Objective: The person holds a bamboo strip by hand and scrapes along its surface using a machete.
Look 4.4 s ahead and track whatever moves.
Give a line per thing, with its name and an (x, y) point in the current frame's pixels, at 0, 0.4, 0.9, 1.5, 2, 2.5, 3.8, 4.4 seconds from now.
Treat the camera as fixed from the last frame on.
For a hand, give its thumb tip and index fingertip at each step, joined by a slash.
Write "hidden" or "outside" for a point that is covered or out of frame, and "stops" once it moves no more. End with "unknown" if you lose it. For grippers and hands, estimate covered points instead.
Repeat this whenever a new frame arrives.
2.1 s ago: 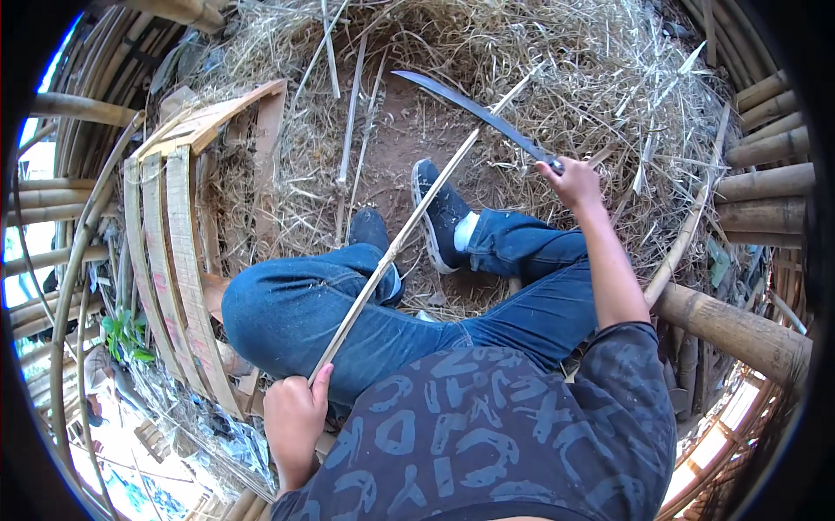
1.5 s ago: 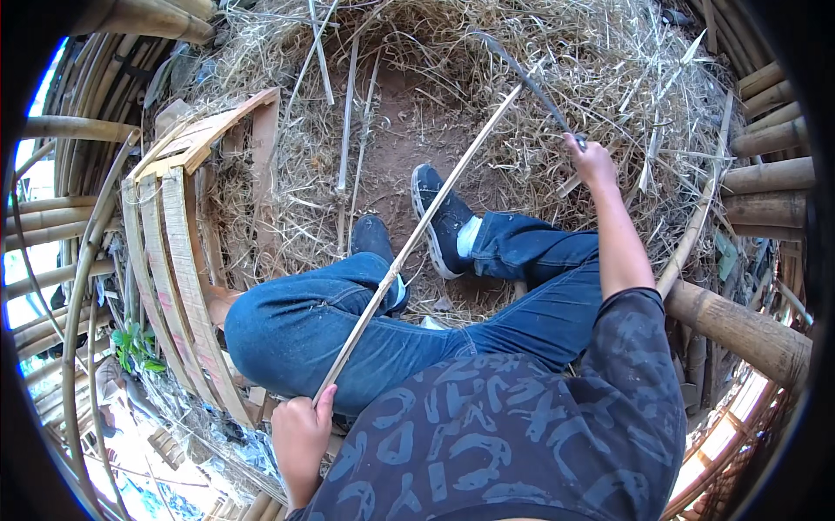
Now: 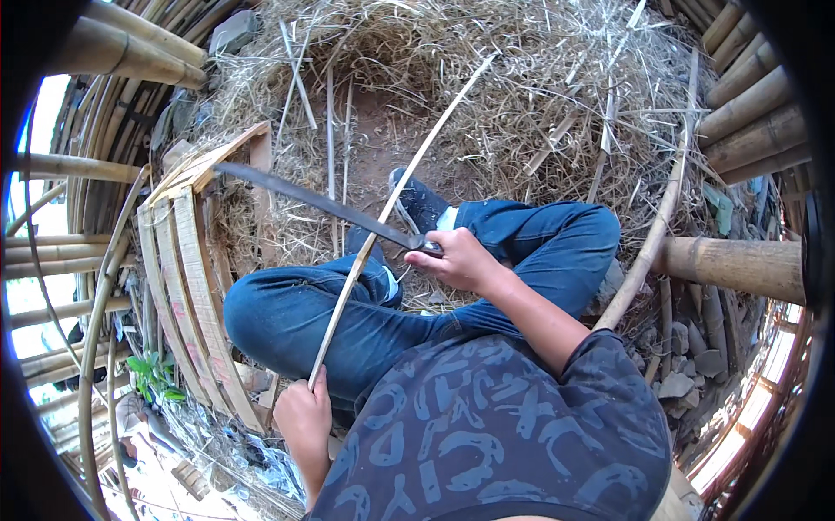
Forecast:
long dark machete: (337, 208) (334, 219) (342, 216) (364, 248) (444, 140) (376, 221) (373, 213) (527, 91)
long pale bamboo strip: (386, 212) (397, 223) (403, 227) (412, 243) (405, 230) (412, 234) (414, 236) (407, 239)
left hand: (321, 367)/(311, 395) (332, 373)/(322, 404) (340, 372)/(329, 400) (345, 381)/(334, 402) (343, 375)/(332, 402) (344, 376)/(333, 400) (347, 380)/(337, 401) (344, 386)/(334, 404)
right hand: (409, 258)/(438, 257) (411, 263)/(439, 256) (417, 257)/(454, 256) (440, 245)/(470, 225) (488, 186)/(516, 190) (451, 220)/(483, 205) (447, 213)/(483, 193) (549, 122)/(569, 139)

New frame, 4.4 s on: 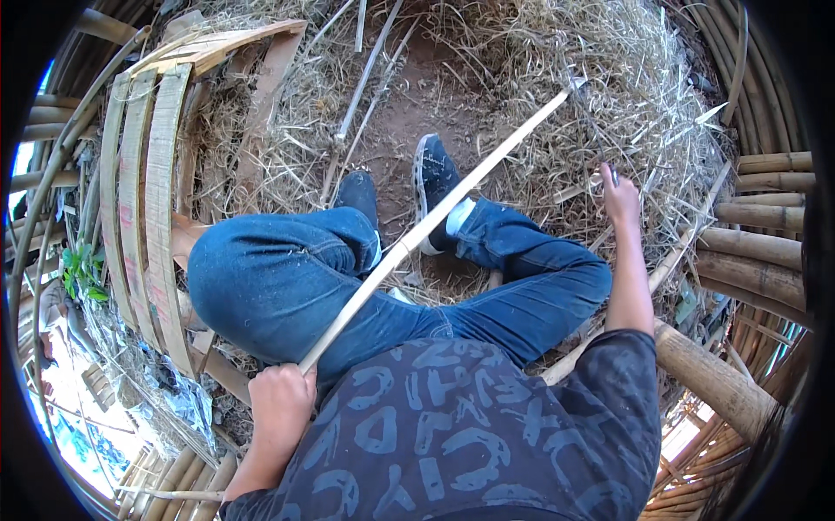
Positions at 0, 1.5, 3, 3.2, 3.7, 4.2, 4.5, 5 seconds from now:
long dark machete: (594, 128) (407, 163) (505, 129) (576, 110) (572, 124) (507, 155) (503, 168) (487, 165)
long pale bamboo strip: (431, 221) (435, 216) (440, 207) (443, 205) (434, 206) (416, 200) (397, 187) (423, 219)
left hand: (313, 366)/(297, 385) (318, 360)/(298, 386) (312, 362)/(291, 390) (313, 356)/(291, 384) (315, 357)/(294, 385) (285, 352)/(271, 378) (259, 351)/(249, 370) (281, 359)/(248, 338)
right hand: (601, 167)/(605, 188) (496, 209)/(524, 203) (568, 178)/(586, 183) (592, 165)/(603, 178) (589, 186)/(594, 206) (495, 247)/(498, 254) (480, 259)/(480, 262) (457, 270)/(460, 255)

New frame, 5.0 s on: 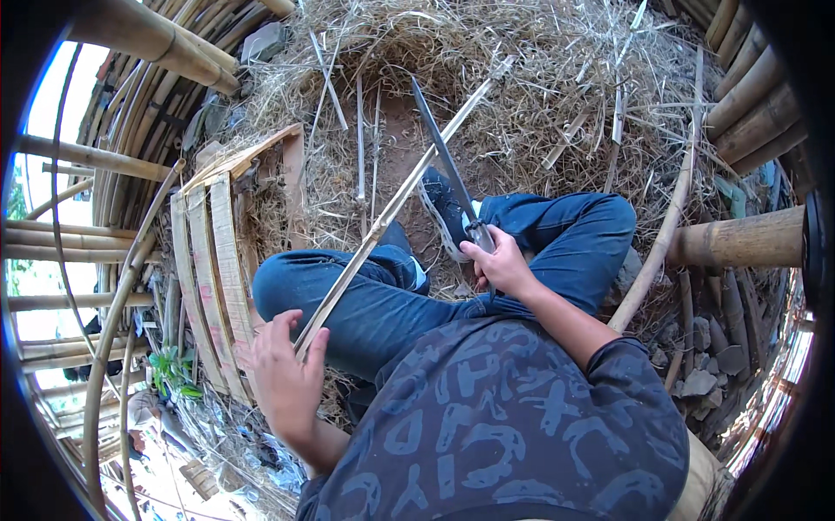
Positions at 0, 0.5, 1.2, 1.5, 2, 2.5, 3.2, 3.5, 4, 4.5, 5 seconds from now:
long dark machete: (447, 159) (448, 171) (365, 181) (354, 174) (346, 201) (368, 191) (464, 145) (355, 186) (359, 196) (388, 256) (390, 229)
long pale bamboo strip: (395, 204) (395, 212) (389, 226) (388, 234) (389, 239) (397, 231) (398, 222) (399, 216) (419, 228) (453, 267) (456, 251)
left hand: (320, 331)/(297, 323) (323, 325)/(308, 345) (310, 308)/(309, 342) (311, 308)/(308, 343) (311, 314)/(307, 351) (306, 313)/(307, 352) (302, 310)/(308, 352) (310, 315)/(306, 354) (335, 360)/(316, 380) (384, 394)/(387, 408) (383, 390)/(385, 404)
right hand: (461, 246)/(469, 239) (463, 258)/(470, 243) (410, 219)/(427, 219) (411, 226)/(434, 229) (417, 240)/(444, 234) (428, 240)/(449, 242) (489, 188)/(504, 205) (422, 242)/(442, 240) (436, 243)/(463, 244) (461, 277)/(489, 273) (465, 263)/(492, 260)

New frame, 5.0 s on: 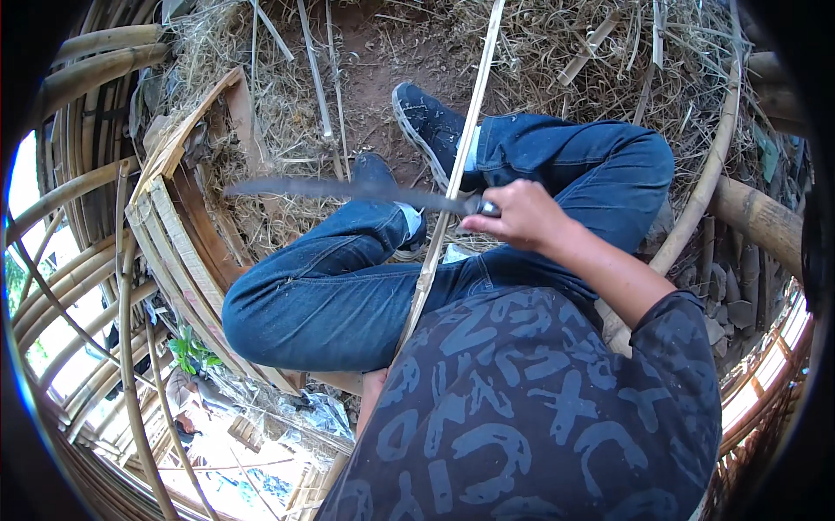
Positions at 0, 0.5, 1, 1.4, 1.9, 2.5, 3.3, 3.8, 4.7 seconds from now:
long dark machete: (365, 191) (404, 171) (420, 140) (431, 138) (456, 105) (474, 56) (425, 168) (453, 83) (443, 128)
long pale bamboo strip: (454, 186) (457, 194) (458, 189) (458, 186) (469, 170) (479, 153) (472, 144) (467, 154) (454, 155)
left hand: (390, 362)/(396, 370) (393, 358)/(398, 367) (394, 354)/(399, 363) (394, 350)/(398, 359) (397, 341)/(402, 352) (399, 342)/(404, 353) (396, 334)/(401, 347) (395, 340)/(399, 352) (395, 342)/(398, 355)
right hand: (466, 228)/(501, 214) (497, 211)/(531, 198) (507, 197)/(541, 188) (515, 171)/(550, 160) (535, 145)/(564, 137) (541, 116)/(573, 115) (517, 167)/(548, 144) (523, 151)/(549, 161) (523, 170)/(554, 160)

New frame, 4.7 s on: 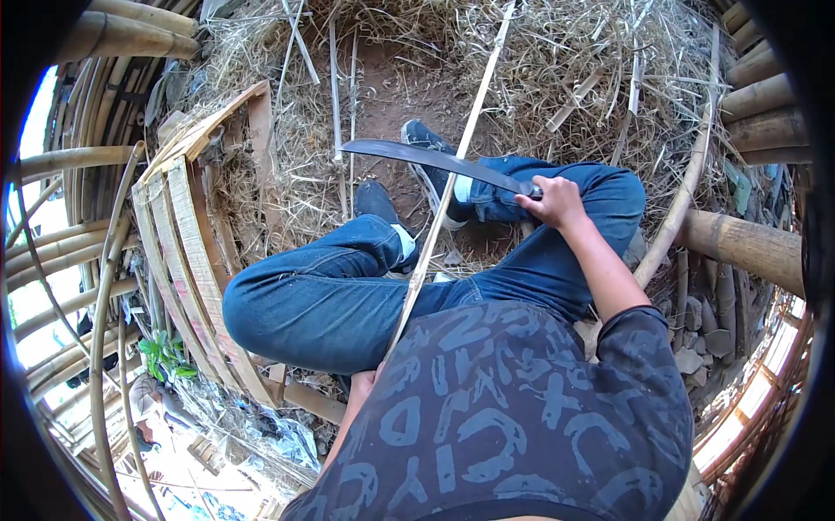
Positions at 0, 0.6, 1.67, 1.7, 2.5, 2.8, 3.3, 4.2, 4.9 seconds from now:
long dark machete: (444, 162) (449, 114) (446, 196) (440, 193) (392, 191) (448, 164) (459, 151) (431, 190) (499, 90)
long pale bamboo strip: (449, 189) (451, 206) (444, 220) (444, 218) (449, 221) (456, 216) (454, 217) (455, 221) (472, 203)
right hand: (510, 201)/(538, 195) (508, 157)/(534, 161) (519, 220)/(550, 208) (514, 225)/(546, 214) (468, 201)/(506, 191) (513, 193)/(545, 187) (520, 180)/(550, 177) (504, 178)/(536, 164) (550, 132)/(579, 135)

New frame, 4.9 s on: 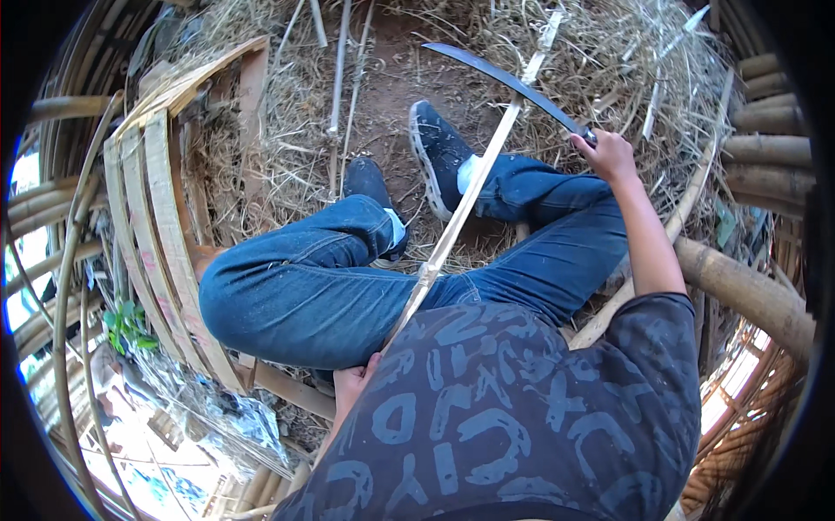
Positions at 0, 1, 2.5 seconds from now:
long dark machete: (518, 86) (549, 69) (435, 171)
long pale bamboo strip: (470, 197) (478, 186) (444, 214)
right hand: (564, 138)/(589, 146) (589, 130)/(609, 137) (506, 208)/(528, 205)

